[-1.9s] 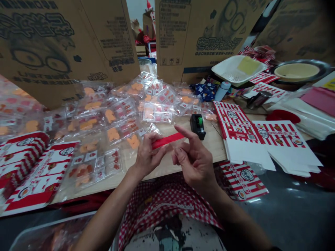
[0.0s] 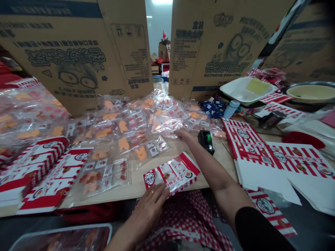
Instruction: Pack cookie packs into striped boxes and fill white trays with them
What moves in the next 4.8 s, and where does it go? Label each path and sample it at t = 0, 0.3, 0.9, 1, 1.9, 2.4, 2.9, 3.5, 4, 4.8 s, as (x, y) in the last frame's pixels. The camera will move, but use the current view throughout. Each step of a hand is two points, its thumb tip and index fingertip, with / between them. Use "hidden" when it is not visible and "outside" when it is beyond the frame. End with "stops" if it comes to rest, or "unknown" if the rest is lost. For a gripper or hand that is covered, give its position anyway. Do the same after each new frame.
red and white striped box: (172, 175) (161, 181) (163, 170) (162, 170) (157, 179) (155, 177) (153, 172) (159, 178) (169, 170) (163, 161)
clear plastic cookie pack: (167, 126) (171, 123) (210, 152) (209, 158) (207, 172) (208, 171) (203, 156) (204, 165) (190, 157) (156, 138)
left hand: (155, 205)/(170, 191) (143, 177)/(148, 172) (177, 180)/(170, 150) (174, 181)/(170, 150) (163, 199)/(173, 168) (160, 193)/(168, 164) (167, 184)/(161, 157) (171, 195)/(172, 165) (186, 182)/(170, 158) (157, 158)/(152, 157)
right hand: (172, 126)/(173, 126) (179, 124)/(180, 122) (222, 161)/(226, 151) (223, 164)/(224, 151) (223, 170)/(214, 160) (225, 170)/(216, 160) (212, 165)/(212, 156) (219, 166)/(210, 158) unknown

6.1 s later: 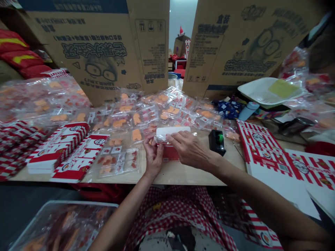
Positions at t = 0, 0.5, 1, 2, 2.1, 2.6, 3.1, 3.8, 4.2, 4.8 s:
red and white striped box: (171, 149) (173, 148) (175, 146) (172, 145) (172, 145) (172, 146) (174, 143) (173, 145) stops
clear plastic cookie pack: (167, 141) (172, 140) (176, 137) (171, 140) (171, 140) (170, 140) (176, 136) (174, 138) hidden hidden
left hand: (162, 144)/(155, 137) (163, 139)/(157, 135) (164, 139)/(159, 137) (165, 138)/(154, 142) (165, 138)/(154, 143) (163, 141)/(157, 143) (165, 138)/(165, 141) (162, 137)/(162, 130) (160, 147)/(163, 145) (174, 152)/(180, 141)
right hand: (176, 145)/(167, 141) (187, 149)/(177, 142) (192, 147)/(192, 133) (182, 149)/(174, 139) (182, 148)/(173, 138) (178, 145)/(175, 142) (192, 144)/(189, 134) (188, 137)/(185, 130) (189, 150)/(182, 147) (184, 149)/(182, 146)

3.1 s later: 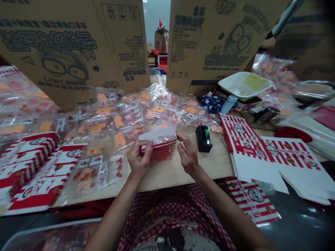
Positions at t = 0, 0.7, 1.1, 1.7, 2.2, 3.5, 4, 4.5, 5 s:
red and white striped box: (160, 148) (159, 152) (159, 155) (161, 154) (155, 152) hidden (174, 147) (172, 149) (165, 152)
left hand: (149, 144)/(150, 147) (146, 143)/(146, 136) (143, 156)/(148, 153) (160, 160)/(166, 146) (153, 144)/(155, 139) unknown
right hand: (179, 146)/(175, 136) (174, 140)/(171, 133) (176, 154)/(169, 152) (171, 154)/(169, 151) (167, 140)/(160, 140) (202, 139)/(201, 133) (207, 141)/(208, 141) unknown

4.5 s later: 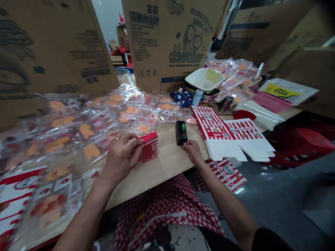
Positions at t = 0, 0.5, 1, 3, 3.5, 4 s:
red and white striped box: (146, 150) (136, 155) (136, 153) hidden hidden hidden
red and white striped box: (13, 202) (13, 202) (13, 202) (13, 202) outside hidden
left hand: (142, 147)/(143, 147) (138, 154)/(137, 148) (140, 150)/(143, 148) unknown

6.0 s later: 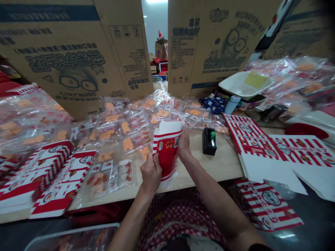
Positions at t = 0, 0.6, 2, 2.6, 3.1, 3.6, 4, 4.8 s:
red and white striped box: (167, 151) (167, 173) (178, 193) (179, 194) (178, 198) (177, 200) (169, 175) (172, 166)
left hand: (156, 154)/(158, 159) (152, 147)/(155, 149) (166, 162)/(167, 164) (166, 162)/(168, 160) (165, 175)/(166, 168) (169, 175)/(170, 170) (161, 162)/(162, 157) (176, 187)/(182, 175)
right hand: (181, 126)/(175, 132) (173, 144)/(174, 149) (179, 160)/(176, 164) (183, 162)/(182, 159) (181, 167)/(180, 167) (184, 168)/(182, 170) (189, 162)/(185, 161) (176, 172)/(174, 177)

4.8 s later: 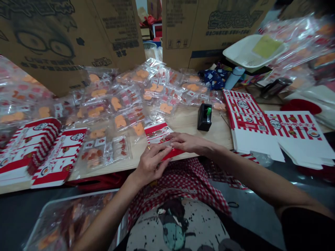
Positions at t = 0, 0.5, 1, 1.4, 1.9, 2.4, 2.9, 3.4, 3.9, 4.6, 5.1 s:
red and white striped box: (163, 141) (174, 133) (173, 130) (170, 128) (171, 127) (172, 128) (167, 128) (166, 130) (173, 138) (167, 155) (160, 153)
left hand: (167, 159)/(173, 149) (164, 141)/(173, 136) (168, 129)/(170, 124) (165, 128)/(168, 125) (166, 128)/(168, 124) (168, 128)/(168, 126) (165, 132)/(163, 129) (165, 133)/(167, 129) (163, 159)/(174, 153) (151, 181)/(162, 173) (159, 152)/(156, 141)
right hand: (167, 146)/(165, 151) (191, 131)/(181, 123) (204, 123)/(213, 109) (210, 118)/(211, 120) (216, 121)/(217, 122) (214, 130)/(216, 134) (171, 128)/(168, 112) (167, 131)/(166, 113) (213, 126)/(208, 118) (169, 118)/(163, 102) (180, 110)/(170, 100)

